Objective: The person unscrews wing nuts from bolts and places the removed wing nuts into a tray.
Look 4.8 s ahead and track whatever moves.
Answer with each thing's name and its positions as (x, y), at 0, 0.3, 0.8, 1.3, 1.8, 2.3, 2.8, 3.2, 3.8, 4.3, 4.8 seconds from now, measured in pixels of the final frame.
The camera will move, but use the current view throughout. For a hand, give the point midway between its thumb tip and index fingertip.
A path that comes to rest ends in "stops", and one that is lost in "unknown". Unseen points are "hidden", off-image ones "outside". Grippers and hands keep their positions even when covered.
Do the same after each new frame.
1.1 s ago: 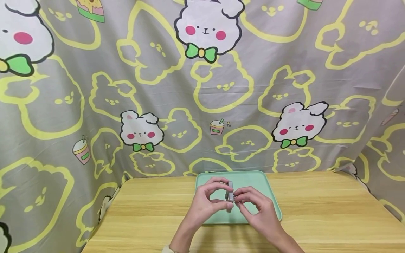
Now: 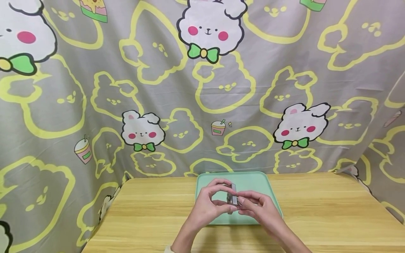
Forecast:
right hand: (239, 198) (238, 199) (239, 200) (239, 202) (239, 206) (239, 202) (240, 194) (239, 197) (239, 199) (238, 202) (239, 207)

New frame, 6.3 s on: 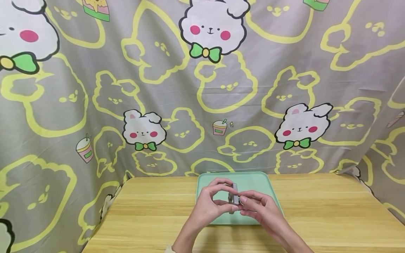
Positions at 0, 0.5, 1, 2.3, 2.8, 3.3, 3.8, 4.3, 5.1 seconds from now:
gray plate with bolt: (235, 199) (235, 199) (235, 198) (231, 196) (234, 197) (240, 200) (242, 197) (243, 193) (242, 183)
metal wing nut: (242, 200) (242, 201) (242, 199) (240, 196) (242, 198) (247, 203) (248, 199) (250, 193) (249, 184)
left hand: (239, 203) (240, 203) (239, 201) (235, 198) (238, 202) (244, 205) (246, 203) (246, 197) (244, 184)
right hand: (240, 198) (240, 199) (240, 201) (242, 199) (242, 194) (243, 198) (245, 196) (247, 196) (249, 190)

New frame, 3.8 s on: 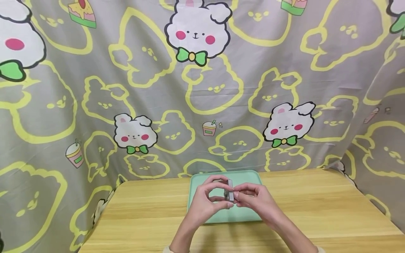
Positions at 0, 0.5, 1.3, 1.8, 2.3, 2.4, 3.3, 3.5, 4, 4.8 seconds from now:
gray plate with bolt: (230, 195) (231, 190) (229, 181) (226, 180) (233, 183) (234, 183) (232, 185) (231, 184) stops
metal wing nut: (237, 197) (238, 190) (237, 181) (236, 181) (241, 184) (242, 185) (240, 186) stops
left hand: (234, 200) (234, 195) (231, 182) (228, 181) (236, 185) (236, 186) (236, 188) (235, 187) stops
right hand: (234, 194) (235, 193) (236, 188) (237, 184) (241, 179) (240, 180) (239, 187) (238, 188) (236, 189) (242, 180)

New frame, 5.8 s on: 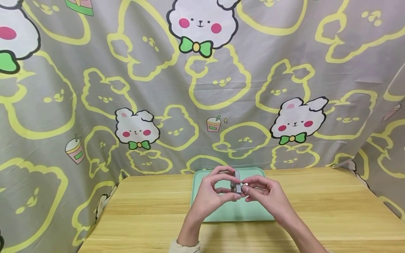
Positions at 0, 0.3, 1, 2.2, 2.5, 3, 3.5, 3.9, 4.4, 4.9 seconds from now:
right hand: (244, 186) (244, 188) (241, 193) (243, 185) (243, 187) (242, 190) (241, 194) (245, 181) (244, 186) (243, 187)

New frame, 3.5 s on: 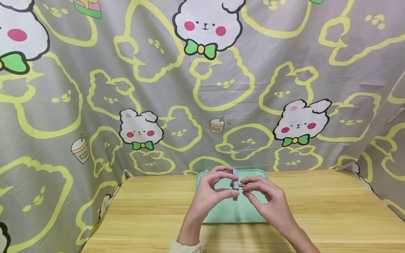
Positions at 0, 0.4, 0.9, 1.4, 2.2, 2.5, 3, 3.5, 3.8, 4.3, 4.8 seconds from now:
left hand: (239, 187) (241, 189) (245, 193) (246, 193) (242, 189) (242, 189) (240, 188) (244, 192) (246, 194) (243, 191) (240, 187)
right hand: (245, 195) (248, 182) (247, 187) (247, 188) (246, 194) (246, 195) (246, 189) (246, 186) (246, 188) (247, 189) (247, 192)

